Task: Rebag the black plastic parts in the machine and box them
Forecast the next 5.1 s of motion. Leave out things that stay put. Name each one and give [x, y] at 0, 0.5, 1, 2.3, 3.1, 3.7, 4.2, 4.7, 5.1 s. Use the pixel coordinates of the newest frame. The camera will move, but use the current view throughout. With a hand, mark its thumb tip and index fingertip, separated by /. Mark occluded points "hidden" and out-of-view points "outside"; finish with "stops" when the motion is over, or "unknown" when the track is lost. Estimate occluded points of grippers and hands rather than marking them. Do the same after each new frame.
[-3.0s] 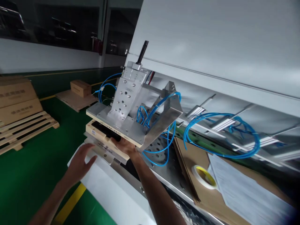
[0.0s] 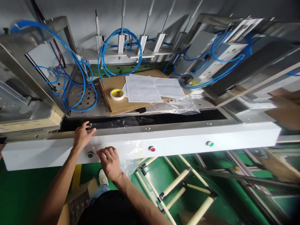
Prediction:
left hand: [94, 127]/[90, 121] [95, 126]/[92, 122] [95, 126]/[93, 124] [84, 129]/[81, 124] [95, 154]/[98, 156] [101, 146]/[97, 128] [101, 145]/[99, 129] [103, 146]/[99, 128] [97, 142]/[92, 127]
right hand: [101, 155]/[95, 151] [102, 161]/[94, 153] [103, 166]/[98, 158] [125, 149]/[128, 138] [124, 149]/[128, 137] [127, 150]/[131, 135] [139, 140]/[139, 130] [144, 127]/[144, 122] [138, 145]/[141, 135]

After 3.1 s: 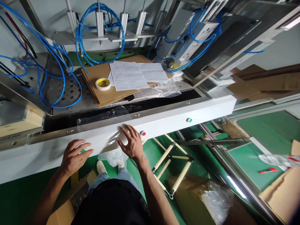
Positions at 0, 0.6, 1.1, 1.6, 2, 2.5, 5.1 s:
left hand: [89, 148]/[93, 150] [94, 139]/[87, 122] [95, 138]/[90, 123] [96, 138]/[89, 122] [89, 137]/[82, 121] [55, 185]/[64, 184] outside
right hand: [117, 138]/[120, 126] [120, 138]/[123, 123] [131, 126]/[130, 117] [134, 114]/[134, 109] [131, 132]/[132, 122] [97, 179]/[94, 183] unknown

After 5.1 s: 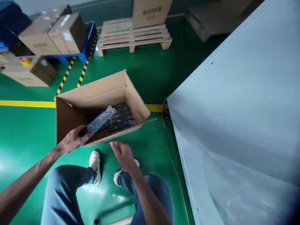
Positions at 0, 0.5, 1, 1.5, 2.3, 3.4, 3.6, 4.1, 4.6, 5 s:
black plastic part: [96, 124] outside outside outside outside outside outside outside outside outside
small clear plastic bag: [99, 121] outside outside outside outside outside outside outside outside outside
left hand: [89, 134]/[87, 128] outside outside outside outside outside outside outside outside outside

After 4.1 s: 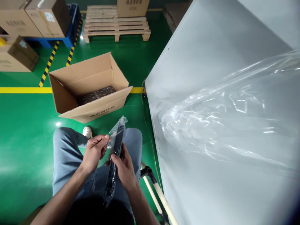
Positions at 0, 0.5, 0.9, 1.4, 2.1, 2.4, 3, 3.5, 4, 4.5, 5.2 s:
black plastic part: [114, 164] [117, 169] [117, 176] [117, 177] [117, 172] [117, 155] [115, 146] [113, 145] [114, 147] [118, 151] [124, 169]
small clear plastic bag: [114, 157] [115, 162] [117, 166] [115, 167] [115, 165] [115, 152] [114, 141] [110, 139] [111, 141] [114, 145] [108, 164]
left hand: [109, 133]/[110, 142] [111, 137]/[111, 146] [113, 139]/[112, 151] [113, 147]/[114, 147] [105, 142]/[104, 149] [106, 146]/[106, 150] [109, 136]/[105, 134] [109, 135]/[102, 127] [89, 119]/[93, 122] [105, 139]/[105, 146] [99, 137]/[99, 143]
right hand: [110, 152]/[112, 143] [114, 157]/[111, 146] [119, 160]/[110, 151] [118, 158]/[110, 152] [123, 155]/[113, 153] [109, 154]/[114, 141] [111, 154]/[119, 139] [110, 155]/[117, 139] [110, 153]/[116, 138] [112, 151]/[117, 137] [122, 153]/[114, 152]

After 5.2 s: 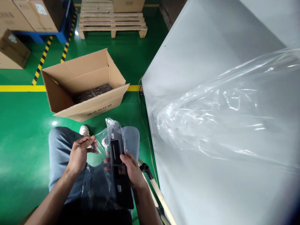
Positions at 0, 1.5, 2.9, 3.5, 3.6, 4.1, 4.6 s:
black plastic part: [120, 167] [116, 163] [131, 168] [132, 160] [132, 158] [130, 143] [116, 145]
small clear plastic bag: [104, 162] [105, 157] [115, 168] [116, 160] [117, 156] [117, 131] [111, 134]
left hand: [95, 136]/[95, 142] [95, 128]/[95, 131] [108, 130]/[108, 131] [92, 130]/[94, 125] [94, 132]/[98, 130] [99, 150]/[109, 149] [104, 150]/[106, 150]
right hand: [119, 152]/[110, 150] [114, 152]/[110, 148] [129, 157]/[131, 146] [130, 150]/[136, 140] [132, 148]/[138, 139] [134, 135]/[135, 133] [136, 133]/[129, 132]

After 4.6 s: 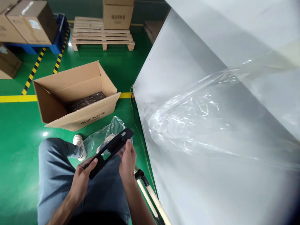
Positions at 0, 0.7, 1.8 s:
black plastic part: [110, 152] [107, 151] [102, 130]
small clear plastic bag: [104, 141] [104, 142] [111, 135]
left hand: [98, 158]/[100, 157] [94, 155]/[96, 157] [89, 138]/[91, 137]
right hand: [128, 138]/[122, 137] [127, 142]/[126, 145] [144, 135]/[136, 131]

